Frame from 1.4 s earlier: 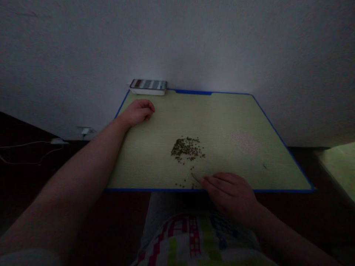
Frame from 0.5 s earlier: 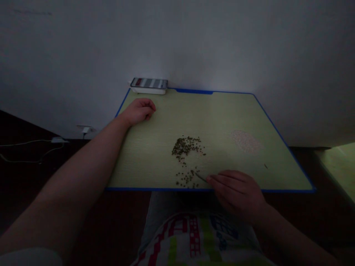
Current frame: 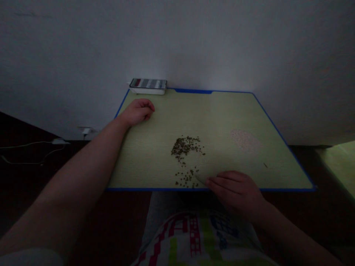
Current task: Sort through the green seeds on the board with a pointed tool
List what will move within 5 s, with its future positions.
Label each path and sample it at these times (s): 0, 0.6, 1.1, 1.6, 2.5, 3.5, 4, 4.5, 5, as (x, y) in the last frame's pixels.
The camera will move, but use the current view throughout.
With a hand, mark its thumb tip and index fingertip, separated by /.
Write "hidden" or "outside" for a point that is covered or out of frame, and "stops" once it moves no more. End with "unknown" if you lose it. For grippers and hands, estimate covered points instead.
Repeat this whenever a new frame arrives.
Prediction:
small pointed metal blade: (201, 180) (199, 187) (195, 189) (195, 189) (192, 187) (199, 175) (200, 181) (203, 185) (201, 184)
right hand: (217, 187)/(206, 184) (211, 195)/(202, 192) (208, 197)/(199, 194) (206, 195)/(198, 192) (203, 194)/(195, 191) (211, 182)/(202, 178) (214, 188)/(204, 186) (219, 193)/(208, 189) (216, 191)/(204, 187)

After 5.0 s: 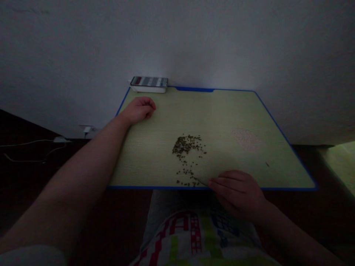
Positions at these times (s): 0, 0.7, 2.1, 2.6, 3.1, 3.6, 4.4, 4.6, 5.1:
small pointed metal blade: (202, 183) (204, 175) (198, 169) (187, 181) (185, 177) (195, 171) (190, 175) (187, 172) (184, 179)
small cluster of green seeds: (189, 177) (189, 177) (189, 180) (185, 179) (184, 180) (189, 182) (189, 181) (187, 181) (183, 182)
right hand: (218, 189)/(206, 185) (216, 183)/(204, 179) (209, 176)/(200, 173) (197, 188)/(190, 186) (195, 183)/(188, 182) (208, 177)/(198, 173) (203, 179)/(193, 178) (198, 178)/(188, 176) (196, 184)/(185, 184)

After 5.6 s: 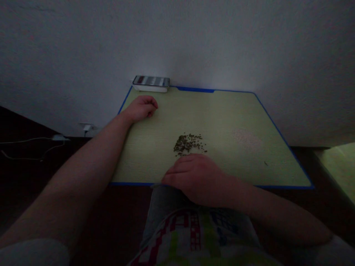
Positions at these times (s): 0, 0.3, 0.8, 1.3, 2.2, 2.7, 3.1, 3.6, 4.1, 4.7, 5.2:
small pointed metal blade: (159, 184) (173, 180) (175, 175) (194, 177) (192, 165) (185, 178) (197, 177) (213, 177) (230, 166) (200, 168) (203, 164)
right hand: (172, 182)/(162, 186) (168, 207)/(170, 206) (173, 199)/(173, 200) (210, 174)/(196, 176) (206, 168)/(194, 165) (201, 175)/(189, 178) (206, 173)/(201, 179) (223, 174)/(214, 176) (242, 171)/(234, 169) (211, 184)/(199, 175) (217, 180)/(203, 169)

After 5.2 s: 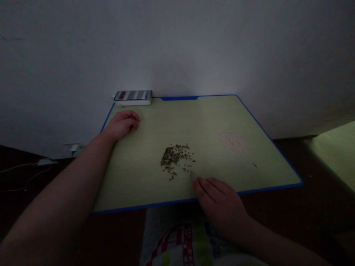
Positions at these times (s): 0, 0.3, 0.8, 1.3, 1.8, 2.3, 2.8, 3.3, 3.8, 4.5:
small pointed metal blade: (192, 176) (193, 169) (216, 144) (199, 159) (205, 162) (196, 165) (182, 185) (176, 196) (162, 182) (189, 184)
right hand: (207, 192)/(192, 181) (202, 184)/(191, 174) (222, 155)/(214, 148) (209, 168)/(197, 160) (218, 171)/(206, 163) (208, 173)/(197, 167) (193, 202)/(182, 194) (184, 216)/(173, 205) (160, 203)/(155, 192) (200, 204)/(187, 193)

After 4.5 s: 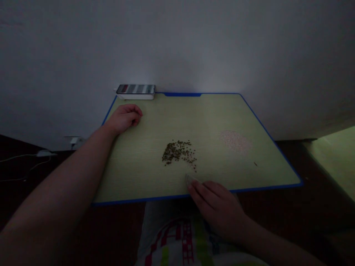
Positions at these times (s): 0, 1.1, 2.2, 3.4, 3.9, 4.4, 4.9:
small pointed metal blade: (190, 180) (199, 177) (200, 182) (194, 178) (189, 189) (191, 180) (193, 183)
right hand: (200, 199)/(188, 188) (214, 192)/(201, 184) (213, 193)/(202, 188) (205, 191)/(194, 183) (202, 203)/(192, 199) (203, 191)/(192, 186) (206, 193)/(193, 187)

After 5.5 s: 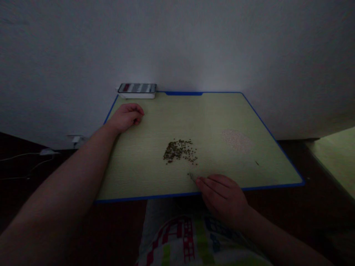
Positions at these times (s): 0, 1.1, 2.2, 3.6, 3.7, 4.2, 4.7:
small pointed metal blade: (193, 177) (208, 164) (198, 177) (196, 169) (195, 170) (194, 170) (187, 170)
right hand: (204, 189)/(191, 181) (218, 175)/(209, 168) (209, 188)/(199, 182) (209, 182)/(197, 176) (208, 183)/(197, 178) (207, 181)/(193, 174) (199, 185)/(188, 177)

